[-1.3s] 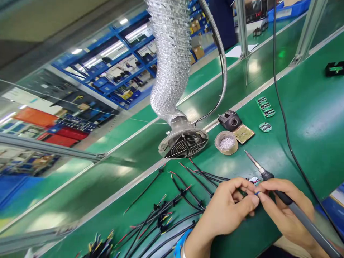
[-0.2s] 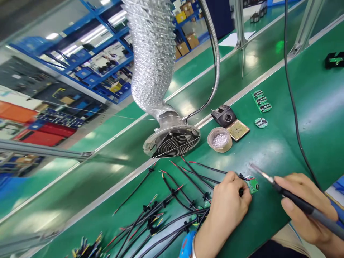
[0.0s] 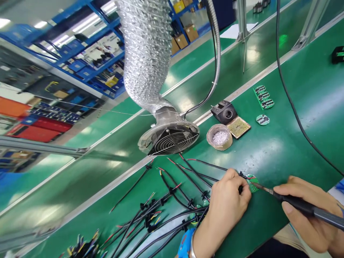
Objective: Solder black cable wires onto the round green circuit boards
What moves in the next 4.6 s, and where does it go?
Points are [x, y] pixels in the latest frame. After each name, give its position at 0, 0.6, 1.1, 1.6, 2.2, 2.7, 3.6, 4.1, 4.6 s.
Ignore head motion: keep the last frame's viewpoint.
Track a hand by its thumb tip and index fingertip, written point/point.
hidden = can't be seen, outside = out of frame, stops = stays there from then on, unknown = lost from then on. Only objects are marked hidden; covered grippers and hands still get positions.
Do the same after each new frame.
soldering iron: [301, 205] [296, 206] [303, 212] [305, 215] [299, 222] [310, 226] [307, 218] [306, 227] hidden
black cable with red and black leads: [216, 166] [216, 165] [216, 166] [221, 163] [224, 160] [224, 159] [218, 172] stops
left hand: [243, 186]/[247, 193] [244, 183]/[247, 190] [243, 184]/[246, 189] [246, 191]/[248, 194] [246, 187]/[246, 190] [246, 186]/[247, 189] [248, 190]/[248, 194] stops
right hand: [286, 200]/[277, 193] [281, 200]/[271, 193] [290, 204]/[279, 197] [293, 205]/[282, 200] [282, 211]/[272, 204] [297, 219]/[287, 211] [291, 209]/[281, 204] [292, 216]/[282, 212] unknown

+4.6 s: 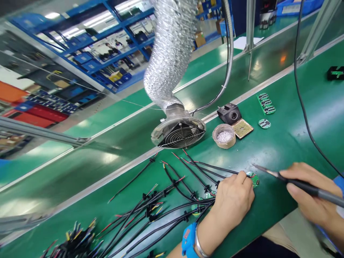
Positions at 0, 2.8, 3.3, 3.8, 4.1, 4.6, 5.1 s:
soldering iron: hidden [271, 132] [266, 126] [278, 130] [317, 113] [323, 117] [278, 166]
panel of eight round green circuit boards: hidden outside outside outside [339, 191] [264, 98] [229, 213]

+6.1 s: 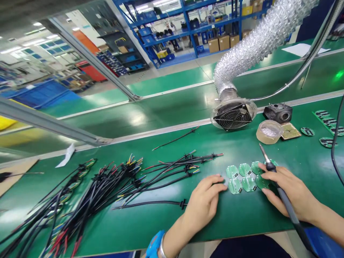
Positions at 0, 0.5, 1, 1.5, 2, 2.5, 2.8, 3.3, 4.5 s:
soldering iron: [279, 188] [270, 186] [267, 188] [259, 171] [256, 190] [269, 181] [269, 181] [268, 184] [275, 185]
panel of eight round green circuit boards: [252, 177] [252, 178] [253, 185] stops
black cable with red and black leads: hidden hidden [174, 169] [191, 180] [180, 186] [183, 184] [183, 184] [184, 183] [186, 181]
left hand: [215, 189]/[228, 188] [231, 214]/[238, 209] [208, 160]/[209, 155] [238, 184]/[237, 172] [227, 177]/[231, 180] [228, 179]/[230, 183] [228, 179]/[230, 183] [228, 180]/[230, 183] [229, 183]/[229, 185]
right hand: [266, 187]/[261, 178] [262, 189]/[255, 180] [259, 195]/[252, 183] [240, 166]/[241, 159] [246, 182]/[237, 177] [259, 180]/[253, 176] [258, 179]/[254, 176] [257, 182]/[252, 178] [261, 182]/[259, 178]

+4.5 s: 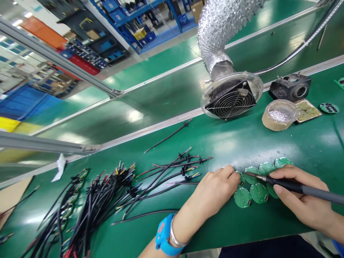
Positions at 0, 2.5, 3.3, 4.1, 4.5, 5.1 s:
soldering iron: [295, 186] [292, 178] [311, 183] [309, 181] [309, 183] [316, 186]
black cable with red and black leads: [185, 184] [191, 188] stops
black cable with red and black leads: hidden [167, 168] [211, 181] stops
left hand: [235, 182]/[235, 183] [213, 162]/[217, 164] [248, 174]/[252, 178] [246, 173]/[251, 176] [247, 172]/[250, 176] [250, 176]/[255, 173]
right hand: [275, 182]/[273, 178] [280, 179]/[274, 166] [293, 180]/[285, 165] [290, 177]/[284, 172] [292, 181]/[284, 174] [300, 182]/[293, 175]

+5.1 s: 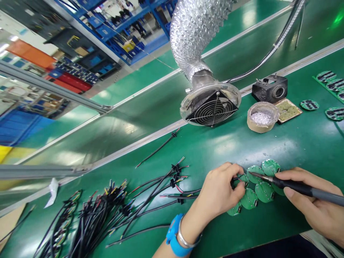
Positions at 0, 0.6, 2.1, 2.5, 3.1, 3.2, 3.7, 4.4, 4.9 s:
soldering iron: [299, 188] [296, 192] hidden [292, 179] [315, 187] [319, 183] [313, 182] [326, 187] [324, 186]
black cable with red and black leads: hidden hidden [146, 187] [158, 182] [213, 184] [214, 176] [217, 175] stops
left hand: [239, 182]/[244, 178] [240, 177]/[240, 179] [202, 148]/[203, 150] [210, 149]/[212, 150] [254, 175]/[258, 180] [252, 172]/[256, 178] [250, 172]/[253, 176] [250, 171]/[253, 176] [253, 175]/[258, 177]

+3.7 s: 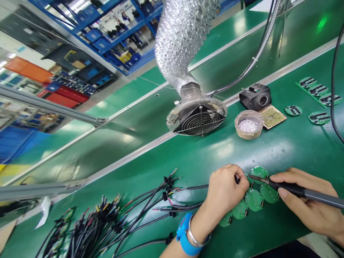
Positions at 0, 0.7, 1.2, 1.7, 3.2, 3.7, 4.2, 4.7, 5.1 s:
soldering iron: [297, 191] [308, 195] [306, 194] [302, 194] [305, 195] hidden hidden hidden [290, 192]
black cable with red and black leads: [206, 186] [207, 186] [207, 184] [208, 186] [211, 187] [212, 195] stops
black cable with red and black leads: hidden hidden hidden hidden hidden [131, 206] [128, 207] [138, 202] [192, 201]
left hand: [240, 180]/[243, 184] [240, 180]/[243, 184] [243, 184]/[248, 186] [244, 179]/[244, 180] [243, 179]/[246, 181] [214, 172]/[212, 166] [169, 168]/[175, 167] [179, 179]/[183, 180] [229, 182]/[234, 186]
right hand: [279, 187]/[271, 181] [290, 192]/[281, 183] [289, 190]/[282, 182] [284, 190]/[277, 182] [285, 190]/[277, 176] unknown

